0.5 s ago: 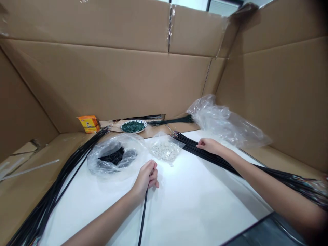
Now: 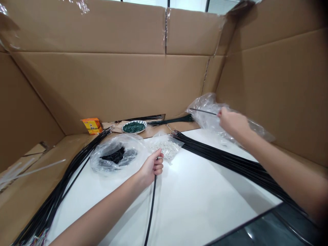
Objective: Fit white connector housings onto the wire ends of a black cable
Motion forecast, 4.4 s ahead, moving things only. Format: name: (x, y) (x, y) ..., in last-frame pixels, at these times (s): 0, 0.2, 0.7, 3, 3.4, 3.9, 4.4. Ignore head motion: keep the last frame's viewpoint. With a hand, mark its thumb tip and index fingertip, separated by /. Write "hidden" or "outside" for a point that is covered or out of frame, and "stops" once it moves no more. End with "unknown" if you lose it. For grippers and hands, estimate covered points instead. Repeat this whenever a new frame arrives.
black cable with stripped wire ends: (152, 205) (161, 203) (177, 207) (151, 214) (161, 201) (140, 203) (140, 205)
black cable with stripped wire ends: (210, 113) (223, 96) (228, 102) (169, 206) (174, 194) (151, 198) (153, 203)
left hand: (161, 150)/(163, 158) (174, 152)/(173, 155) (178, 151)/(186, 153) (170, 157)/(173, 168) (177, 156)/(179, 167) (156, 164)/(155, 178) (160, 165)/(157, 180)
right hand: (217, 118)/(222, 117) (241, 99)/(243, 97) (232, 104)/(229, 99) (184, 144)/(182, 142) (179, 149)/(182, 145) (170, 164)/(168, 162) (167, 156)/(163, 154)

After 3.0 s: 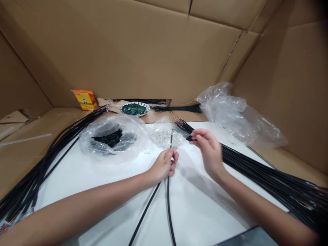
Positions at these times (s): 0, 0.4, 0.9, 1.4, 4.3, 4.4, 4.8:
black cable with stripped wire ends: (147, 208) (160, 196) (136, 196) (136, 199) (141, 208) (141, 208) (141, 205)
black cable with stripped wire ends: (169, 202) (175, 190) (149, 192) (151, 198) (145, 208) (146, 207) (145, 204)
left hand: (175, 148)/(176, 161) (183, 148)/(183, 160) (158, 154)/(155, 169) (163, 156)/(157, 172) (172, 157)/(175, 167) (171, 156)/(174, 167) (171, 158)/(173, 172)
right hand: (194, 136)/(190, 133) (186, 141)/(188, 137) (174, 157)/(172, 153) (172, 147)/(166, 144) (188, 161)/(184, 165) (193, 152)/(193, 158) (151, 148)/(149, 149)

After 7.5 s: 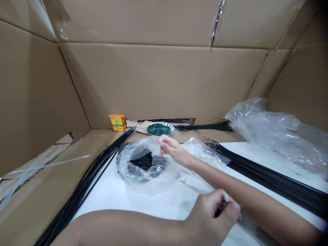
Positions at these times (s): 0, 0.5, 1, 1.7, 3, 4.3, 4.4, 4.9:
black cable with stripped wire ends: (219, 210) (197, 239) (197, 235) (196, 237) stops
short black tubing sleeve: (161, 152) (218, 167) (214, 181) (217, 180) stops
left hand: (238, 204)/(238, 218) (216, 178)/(213, 184) (216, 179)/(210, 188) (214, 178)/(209, 189) (218, 184)/(213, 194) (216, 183)/(212, 192) stops
right hand: (160, 145)/(161, 147) (222, 167)/(213, 165) (215, 183)/(209, 181) (218, 183)/(214, 180) (226, 182)/(220, 189) (223, 181)/(221, 185) (222, 181)/(221, 184) (220, 182)/(220, 186)

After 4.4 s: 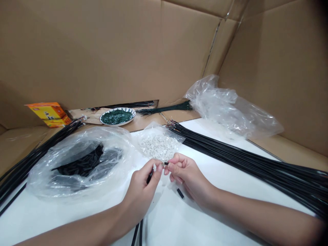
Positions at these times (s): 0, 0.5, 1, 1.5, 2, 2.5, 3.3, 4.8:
left hand: (162, 167)/(162, 176) (161, 166)/(161, 176) (162, 169)/(163, 176) (159, 174)/(165, 170) (162, 173)/(165, 173) (164, 172)/(165, 177) (164, 173)/(165, 179) (163, 171)/(161, 182)
right hand: (167, 164)/(170, 165) (165, 166)/(170, 167) (169, 165)/(170, 168) (171, 167)/(169, 175) (169, 168)/(174, 169) (169, 168)/(175, 169) (168, 170)/(175, 171) (168, 165)/(174, 167)

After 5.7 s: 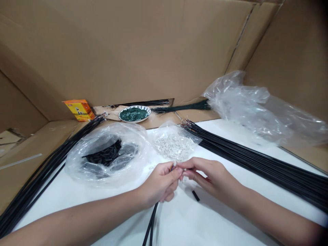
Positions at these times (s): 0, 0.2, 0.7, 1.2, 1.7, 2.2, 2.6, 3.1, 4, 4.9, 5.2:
black cable with stripped wire ends: (150, 224) (149, 224) (151, 226) (147, 236) (145, 237) (147, 233) stops
black cable with stripped wire ends: (152, 227) (151, 229) (153, 231) (155, 236) (153, 237) (153, 234) stops
short black tubing sleeve: hidden hidden hidden (196, 167) (190, 168) (184, 168) (185, 170) stops
left hand: (184, 167)/(180, 178) (187, 168)/(182, 180) (186, 168)/(183, 174) (185, 173)/(185, 179) (182, 175)/(181, 178) (181, 171)/(178, 177) (181, 171)/(177, 176) (182, 173)/(178, 179) (177, 180)/(179, 186) (181, 176)/(181, 180) (181, 175)/(181, 181)
right hand: (186, 174)/(179, 170) (187, 171)/(187, 174) (197, 172)/(192, 177) (187, 170)/(192, 175) (186, 170)/(194, 176) (185, 163)/(180, 166) (185, 162)/(189, 174) (186, 162)/(191, 175) (189, 165)/(192, 175) (189, 163)/(192, 171) (188, 163)/(192, 171)

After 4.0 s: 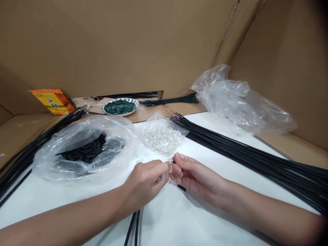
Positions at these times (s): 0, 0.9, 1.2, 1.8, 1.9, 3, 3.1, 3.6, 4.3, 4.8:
left hand: (164, 172)/(166, 177) (167, 167)/(168, 171) (167, 167)/(167, 172) (167, 169)/(169, 173) (167, 169)/(170, 173) (169, 166)/(165, 167) (167, 164)/(164, 165) stops
right hand: (174, 156)/(178, 166) (174, 155)/(177, 162) (173, 155)/(177, 162) (174, 157)/(177, 163) (174, 159)/(177, 163) (169, 165)/(172, 164) (169, 164)/(171, 163) (169, 161)/(172, 159) (170, 160)/(172, 158) (171, 157)/(170, 163)

